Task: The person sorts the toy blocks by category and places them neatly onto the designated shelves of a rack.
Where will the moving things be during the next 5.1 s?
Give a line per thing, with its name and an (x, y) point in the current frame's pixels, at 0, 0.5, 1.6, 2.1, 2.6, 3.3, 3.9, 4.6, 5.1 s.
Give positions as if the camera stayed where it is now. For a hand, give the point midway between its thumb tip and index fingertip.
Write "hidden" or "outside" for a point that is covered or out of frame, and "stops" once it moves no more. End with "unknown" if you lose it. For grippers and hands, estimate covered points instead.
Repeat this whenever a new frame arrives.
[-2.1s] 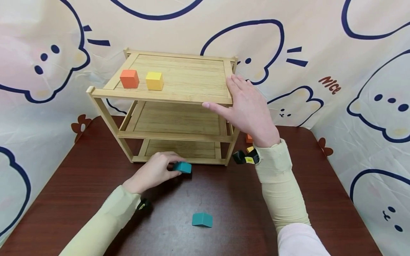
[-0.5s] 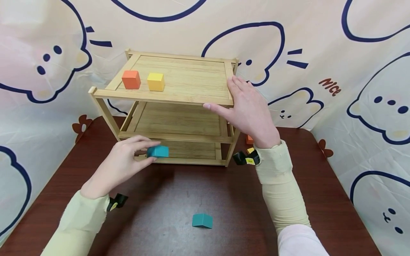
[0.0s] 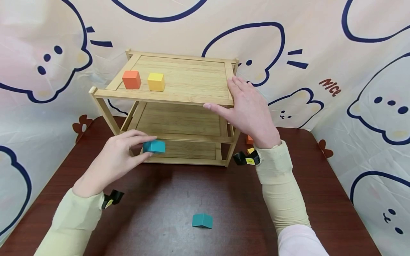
teal triangular block: (155, 146) (153, 137) (152, 127) stops
left hand: (149, 147) (147, 138) (148, 126) (147, 124) (146, 123) (151, 127) (164, 147) (190, 168) (202, 189)

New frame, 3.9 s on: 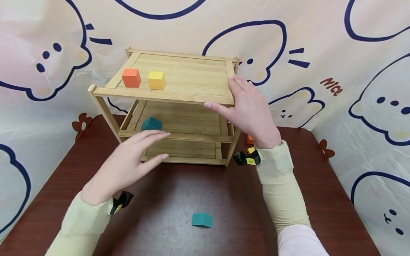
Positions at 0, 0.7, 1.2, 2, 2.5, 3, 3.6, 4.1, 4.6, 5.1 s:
teal triangular block: (202, 220) (202, 220) (202, 220) (202, 220) (202, 220) (203, 220) (203, 219) (202, 214) (200, 208) (196, 196)
left hand: (164, 146) (190, 168) (202, 189) (203, 221) (204, 225) (202, 224) (200, 222) (200, 215) (197, 208) (193, 196)

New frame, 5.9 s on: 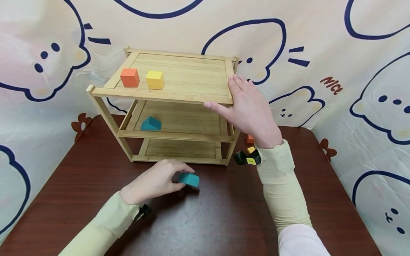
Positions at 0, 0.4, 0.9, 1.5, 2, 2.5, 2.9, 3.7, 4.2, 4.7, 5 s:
teal triangular block: (189, 180) (187, 175) (185, 169) (181, 160) (177, 152) (178, 143) (177, 133) (177, 125) stops
left hand: (185, 179) (183, 174) (180, 170) (177, 160) (173, 152) (173, 142) (171, 133) (171, 124) (173, 124) (175, 122) (172, 127)

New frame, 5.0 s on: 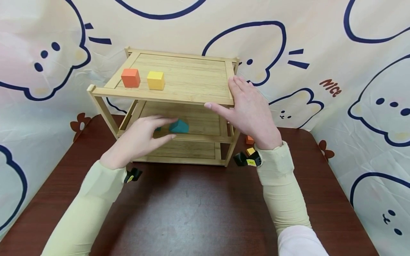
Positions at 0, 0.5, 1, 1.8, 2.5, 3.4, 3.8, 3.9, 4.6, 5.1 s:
left hand: (173, 128) (168, 137) (148, 132) (116, 87) (126, 78) stops

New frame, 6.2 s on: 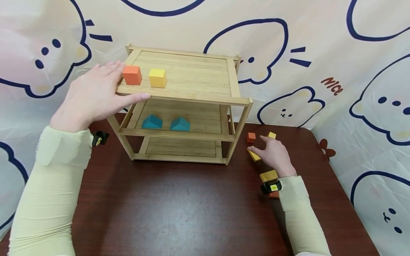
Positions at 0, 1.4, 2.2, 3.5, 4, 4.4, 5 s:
flat yellow rectangular block: (254, 154) (252, 152) (252, 150) (260, 134) (262, 130) (268, 123) (271, 121)
right hand: (250, 142) (250, 153) (250, 150) (260, 134) (260, 130) (266, 124) (270, 122)

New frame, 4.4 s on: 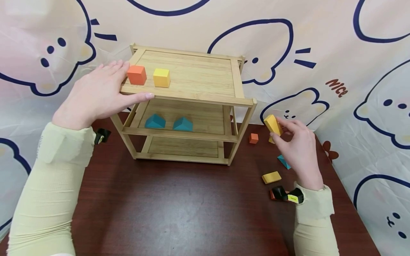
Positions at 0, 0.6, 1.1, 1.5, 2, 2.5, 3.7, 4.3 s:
flat yellow rectangular block: (273, 125) (278, 123) (266, 130) (246, 138) (224, 147) (204, 160) (183, 165) (171, 160)
right hand: (269, 126) (274, 123) (262, 130) (243, 139) (221, 149) (200, 161) (179, 164) (168, 160)

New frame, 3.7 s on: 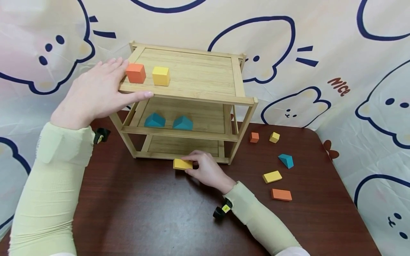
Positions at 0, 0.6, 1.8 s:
flat yellow rectangular block: (183, 164) (171, 160) (160, 148)
right hand: (179, 164) (168, 159) (157, 148)

